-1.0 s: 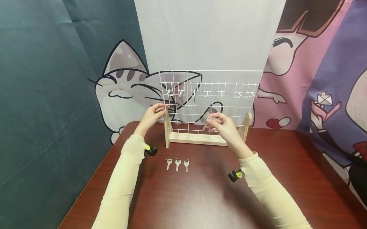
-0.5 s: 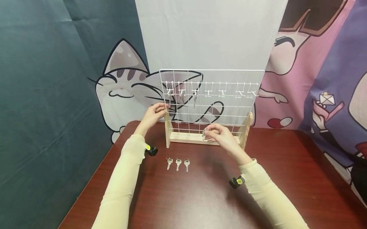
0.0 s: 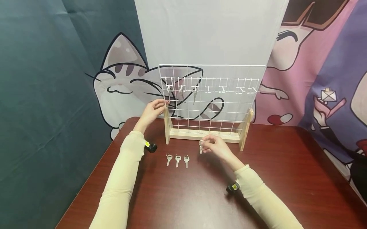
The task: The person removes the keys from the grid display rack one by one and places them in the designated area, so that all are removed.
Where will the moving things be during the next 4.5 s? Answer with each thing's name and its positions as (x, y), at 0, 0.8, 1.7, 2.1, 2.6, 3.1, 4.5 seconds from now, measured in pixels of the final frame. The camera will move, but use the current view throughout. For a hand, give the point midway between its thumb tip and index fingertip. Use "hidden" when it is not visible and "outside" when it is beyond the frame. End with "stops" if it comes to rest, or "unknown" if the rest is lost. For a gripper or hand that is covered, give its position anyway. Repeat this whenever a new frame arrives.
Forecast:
silver key with ring: (201, 146) (195, 161) stops
right hand: (201, 143) (196, 158) (197, 159) (196, 159) (198, 160) (198, 160) (207, 130)

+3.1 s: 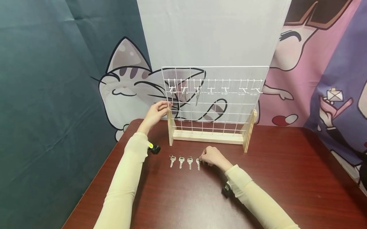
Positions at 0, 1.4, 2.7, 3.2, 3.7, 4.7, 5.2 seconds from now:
silver key with ring: (197, 98) (197, 98) (197, 98) (195, 100) (196, 101) (200, 114) (204, 128)
right hand: (201, 161) (210, 131) (196, 98) (196, 99) (196, 98) (199, 110) (202, 123)

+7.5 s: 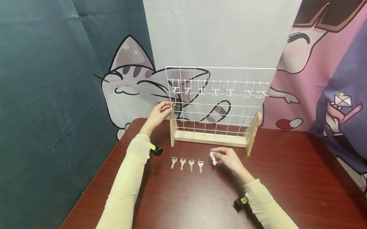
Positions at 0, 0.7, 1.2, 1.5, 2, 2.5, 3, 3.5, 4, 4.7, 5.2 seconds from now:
silver key with ring: (213, 158) (214, 162) (212, 165) stops
right hand: (212, 153) (213, 156) (211, 161) stops

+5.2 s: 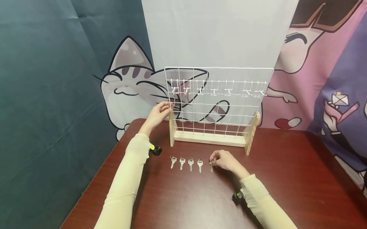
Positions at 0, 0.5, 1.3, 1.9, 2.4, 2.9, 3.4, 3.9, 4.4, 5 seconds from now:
right hand: (211, 163) (208, 163) (208, 161) (209, 155) (210, 132) (204, 111) (197, 102) (189, 99) (186, 97) (183, 94)

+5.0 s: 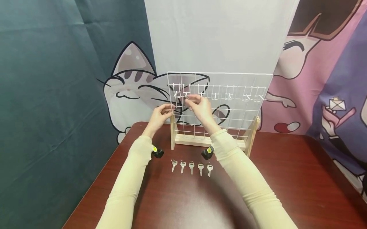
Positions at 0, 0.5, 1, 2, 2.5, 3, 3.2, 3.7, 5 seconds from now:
silver key with ring: (186, 102) (186, 103) (188, 106) (194, 113) (203, 123) (214, 129) (216, 130) (218, 144) (219, 169)
right hand: (185, 98) (186, 99) (189, 101) (197, 111) (206, 119) (216, 124) (220, 126) (220, 140) (219, 165)

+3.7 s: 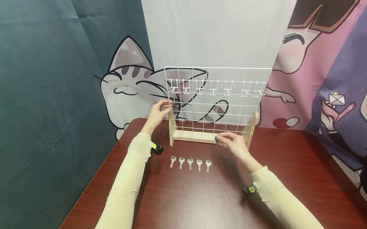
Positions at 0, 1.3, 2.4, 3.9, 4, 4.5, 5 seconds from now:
silver key with ring: (217, 140) (218, 165) stops
right hand: (218, 137) (217, 161) (220, 164) (214, 146) (213, 140) (203, 113) (189, 101)

